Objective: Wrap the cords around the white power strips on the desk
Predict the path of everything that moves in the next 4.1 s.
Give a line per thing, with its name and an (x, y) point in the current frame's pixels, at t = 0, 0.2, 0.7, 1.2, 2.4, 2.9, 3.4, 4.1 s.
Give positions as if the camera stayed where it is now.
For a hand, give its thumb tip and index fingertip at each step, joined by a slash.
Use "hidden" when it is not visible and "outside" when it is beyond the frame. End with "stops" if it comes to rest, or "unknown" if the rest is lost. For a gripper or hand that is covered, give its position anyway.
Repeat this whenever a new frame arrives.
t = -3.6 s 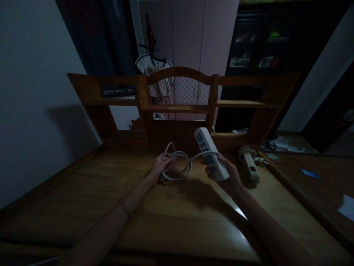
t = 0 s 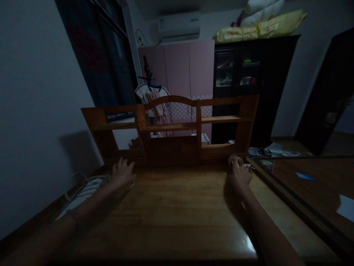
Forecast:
white power strip with cream cord: (238, 169) (237, 169) (199, 174) (187, 182) (180, 183) (189, 166) (185, 170) (185, 172)
left hand: (137, 175)/(136, 166) (162, 179)/(161, 170) (185, 178)/(179, 165) (180, 180)/(175, 168) (168, 171)/(169, 169) (171, 169)/(174, 166) (181, 178)/(180, 168) (171, 175)/(172, 172)
right hand: (230, 173)/(236, 160) (231, 171)/(236, 162) (204, 171)/(201, 167) (192, 181)/(191, 173) (191, 189)/(180, 181) (202, 175)/(191, 167) (196, 180)/(185, 173) (195, 181)/(183, 174)

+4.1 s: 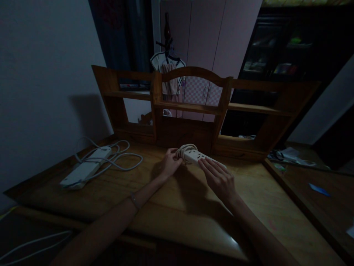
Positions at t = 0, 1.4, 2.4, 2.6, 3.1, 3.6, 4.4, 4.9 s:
white power strip with cream cord: (202, 160) (201, 162) (204, 165) (200, 168) (189, 166) (208, 158) (229, 153) (224, 158)
left hand: (181, 159)/(182, 156) (185, 162)/(182, 156) (186, 158)/(185, 158) (184, 155)/(182, 158) (173, 152)/(173, 153) (185, 162)/(181, 158) (177, 147)/(177, 153) unknown
right hand: (210, 172)/(199, 162) (207, 173)/(198, 163) (207, 170)/(207, 161) (203, 173)/(201, 164) (199, 178)/(193, 167) (214, 163)/(217, 156) (235, 156)/(232, 155) (226, 160)/(223, 159)

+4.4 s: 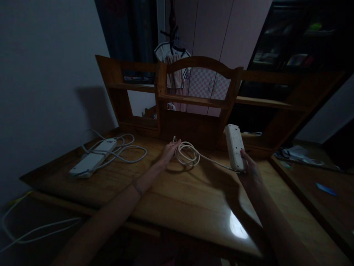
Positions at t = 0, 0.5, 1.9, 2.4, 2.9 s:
white power strip with cream cord: (235, 149) (230, 153) (217, 170) (220, 167) (210, 171)
right hand: (241, 152)/(238, 151) (232, 155)/(229, 154) (217, 165)/(209, 165) (223, 163)/(214, 158) unknown

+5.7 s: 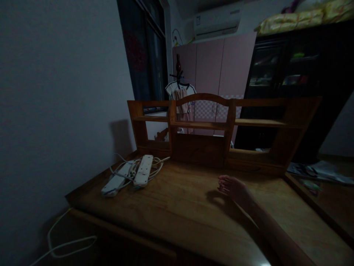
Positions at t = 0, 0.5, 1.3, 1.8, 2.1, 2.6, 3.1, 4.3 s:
white power strip with cream cord: (144, 170) (144, 170) (143, 169) (144, 169) (146, 168) (157, 139) (220, 143) (185, 171)

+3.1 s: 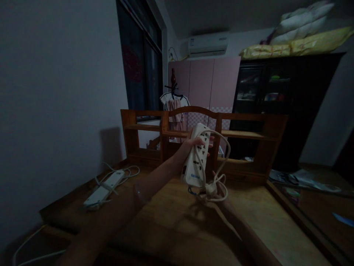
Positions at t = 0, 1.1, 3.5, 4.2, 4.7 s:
white power strip with cream cord: (197, 156) (173, 180) (168, 176) (171, 181) (179, 187)
left hand: (205, 143)/(209, 133) (175, 172)/(181, 171) (167, 172)/(173, 169) (178, 171)/(185, 172) unknown

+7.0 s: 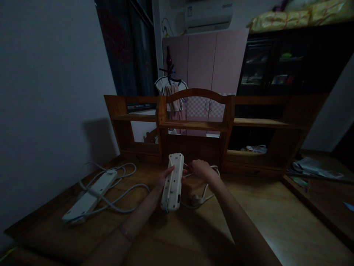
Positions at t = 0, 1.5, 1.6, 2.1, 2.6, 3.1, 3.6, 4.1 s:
white power strip with cream cord: (173, 182) (140, 109) (141, 107) (194, 156) (201, 159) (194, 150) (188, 142) (210, 162)
right hand: (189, 167)/(191, 170) (238, 151)/(242, 161) (240, 148)/(243, 159) (245, 165)/(243, 160) (228, 164)/(227, 169) (227, 153)/(233, 165) (230, 155)/(236, 166) (245, 155)/(238, 158)

